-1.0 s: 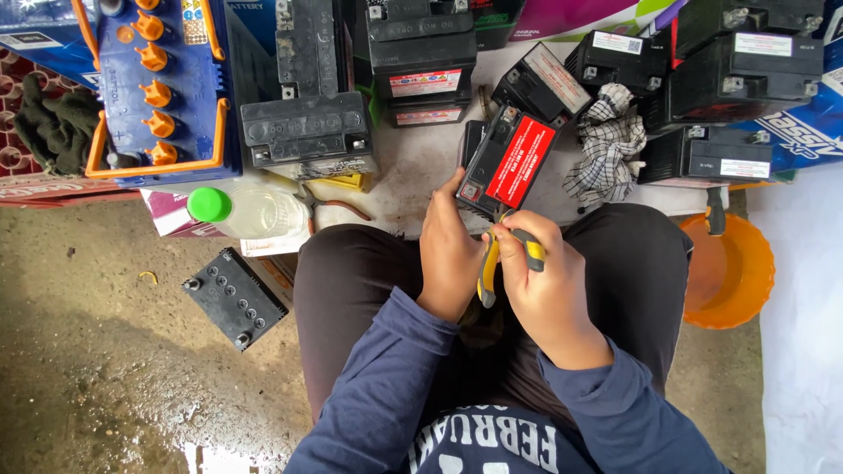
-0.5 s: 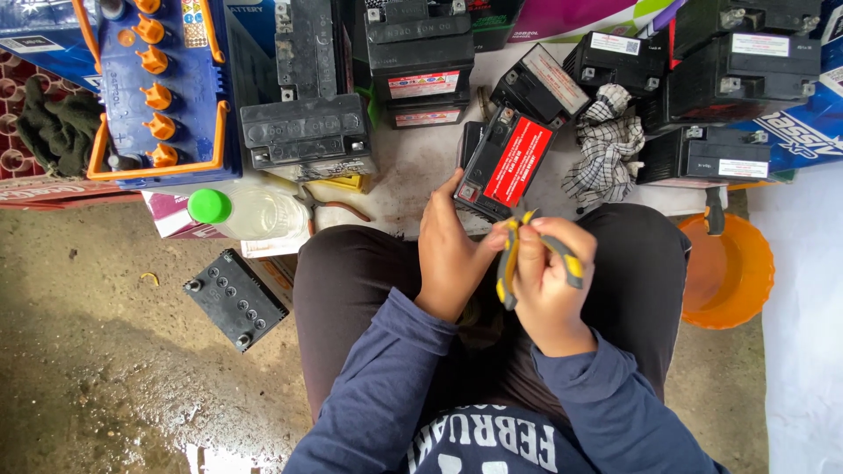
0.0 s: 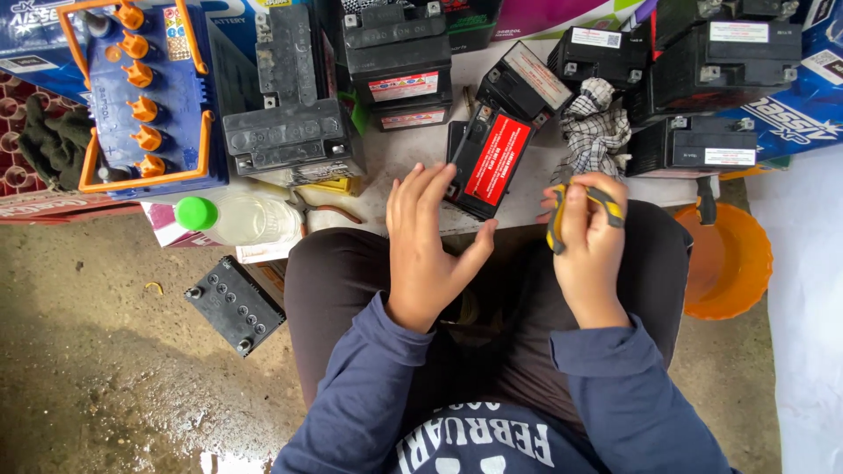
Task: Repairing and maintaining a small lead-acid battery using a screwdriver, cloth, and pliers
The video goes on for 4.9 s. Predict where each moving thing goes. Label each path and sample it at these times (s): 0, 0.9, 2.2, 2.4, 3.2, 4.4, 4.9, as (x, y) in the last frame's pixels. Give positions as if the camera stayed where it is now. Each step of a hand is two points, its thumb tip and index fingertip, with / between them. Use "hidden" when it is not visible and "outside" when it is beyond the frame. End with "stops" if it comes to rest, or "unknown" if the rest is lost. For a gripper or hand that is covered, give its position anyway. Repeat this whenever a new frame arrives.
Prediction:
small black lead-acid battery: (483, 163) (483, 163) (483, 163) (483, 163) (654, 200) outside outside
yellow and black handled pliers: (577, 208) (524, 206) (507, 161) stops
black battery cover with red label: (497, 162) (492, 162) (417, 161) (426, 166) hidden hidden hidden
left hand: (497, 225)/(453, 167) (493, 219)/(485, 153) (403, 194)/(401, 162) (407, 183)/(425, 151) (542, 236)/(585, 164) (803, 326)/outside (814, 340)/outside
right hand: (573, 190)/(573, 183) (527, 191)/(525, 184) (521, 197)/(534, 124) (500, 227)/(524, 124) (554, 263)/(697, 162) outside outside

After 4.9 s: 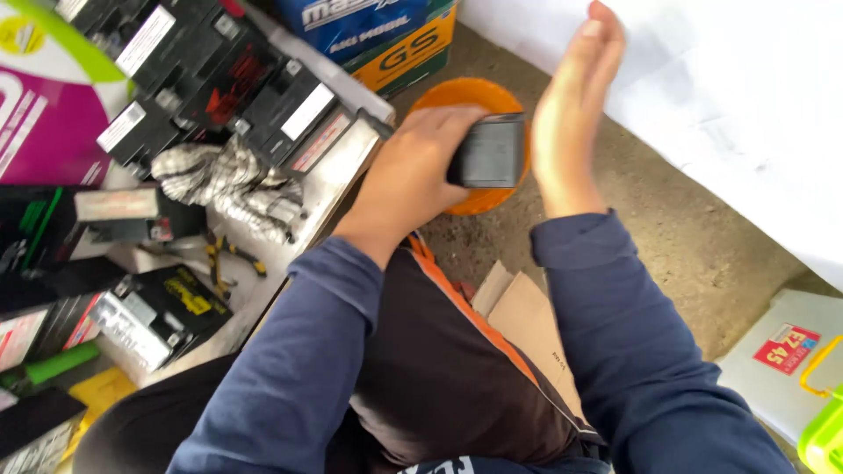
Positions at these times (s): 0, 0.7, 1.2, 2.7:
small black lead-acid battery: (485, 151) (465, 149) (472, 136) (523, 103)
left hand: (459, 181)/(486, 109) (438, 186)/(458, 114) (454, 176)/(454, 88) (463, 80)/outside
right hand: (620, 43)/outside (576, 59)/(541, 36) (474, 180)/(500, 95) (537, 141)/(560, 63)

